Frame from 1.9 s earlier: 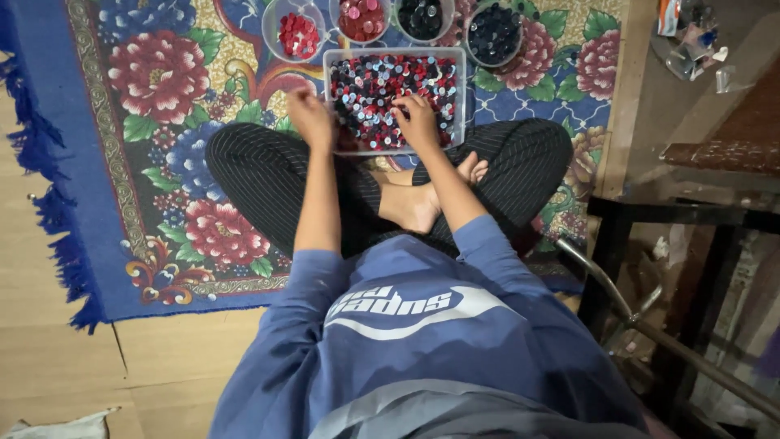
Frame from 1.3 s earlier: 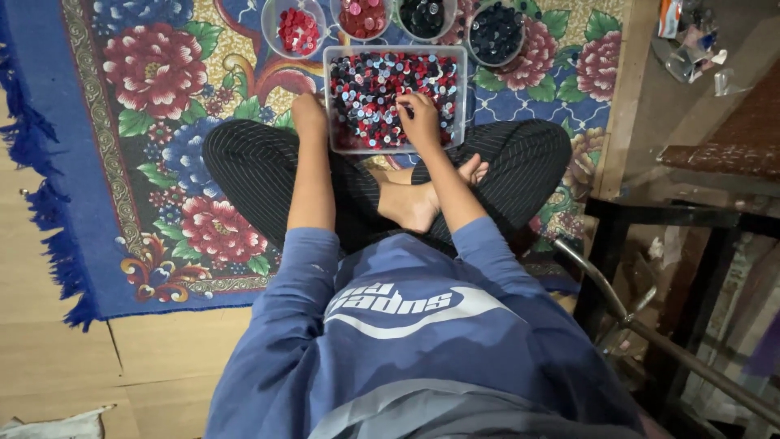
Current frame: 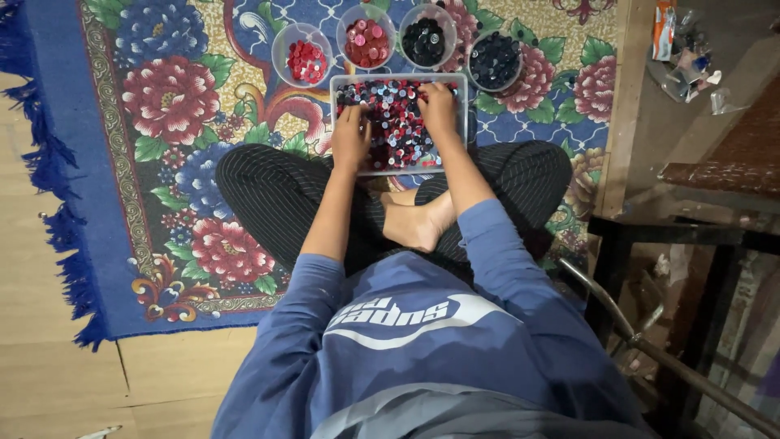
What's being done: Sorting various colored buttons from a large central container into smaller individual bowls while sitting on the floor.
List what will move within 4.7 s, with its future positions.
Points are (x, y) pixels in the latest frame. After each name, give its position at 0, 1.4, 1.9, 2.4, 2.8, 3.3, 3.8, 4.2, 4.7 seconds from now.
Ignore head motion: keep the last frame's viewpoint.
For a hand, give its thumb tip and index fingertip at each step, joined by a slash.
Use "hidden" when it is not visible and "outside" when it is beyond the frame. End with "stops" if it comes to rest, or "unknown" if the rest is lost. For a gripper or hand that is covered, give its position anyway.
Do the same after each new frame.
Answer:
left hand: (368, 125)/(368, 111) (391, 129)/(391, 121) (390, 137)/(391, 131) (389, 138)/(390, 130) (333, 71)/(335, 71) (385, 119)/(377, 100) (386, 127)/(380, 112) (385, 128)/(381, 115) (394, 134)/(392, 120)
right hand: (418, 102)/(418, 91) (391, 132)/(398, 111) (393, 136)/(396, 120) (393, 137)/(395, 115) (413, 121)/(415, 111) (416, 108)/(422, 92) (414, 100)/(418, 89) (411, 110)/(413, 100) (396, 128)/(395, 121)

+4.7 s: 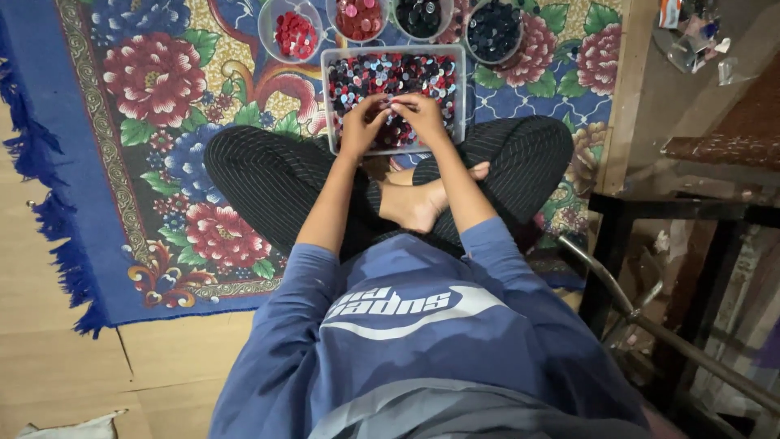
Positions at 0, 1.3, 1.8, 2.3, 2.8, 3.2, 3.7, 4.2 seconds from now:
small dark red button: (389, 104) (389, 110) (365, 89) hidden hidden hidden hidden hidden
left hand: (391, 113)/(389, 97) (386, 113)/(388, 105) (367, 96)/(367, 87) (367, 85)/(362, 64) (378, 118)/(363, 127) (370, 110)/(360, 101) (369, 107)/(365, 94) (370, 100)/(367, 93)
right hand: (394, 106)/(393, 98) (392, 112)/(387, 104) (399, 102)/(393, 94) (390, 117)/(382, 100) (417, 95)/(418, 95) (404, 98)/(404, 89) stops

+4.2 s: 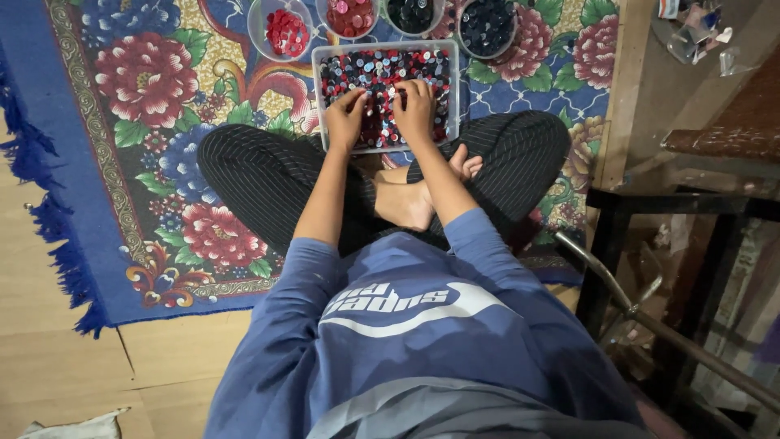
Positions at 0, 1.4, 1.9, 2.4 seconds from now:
left hand: (364, 98)/(361, 91) (322, 59)/(323, 56) (374, 120)/(364, 92) (366, 114)/(363, 103)
right hand: (398, 97)/(397, 86) (387, 100)/(384, 91) (386, 108)/(388, 86) (388, 109)/(389, 99)

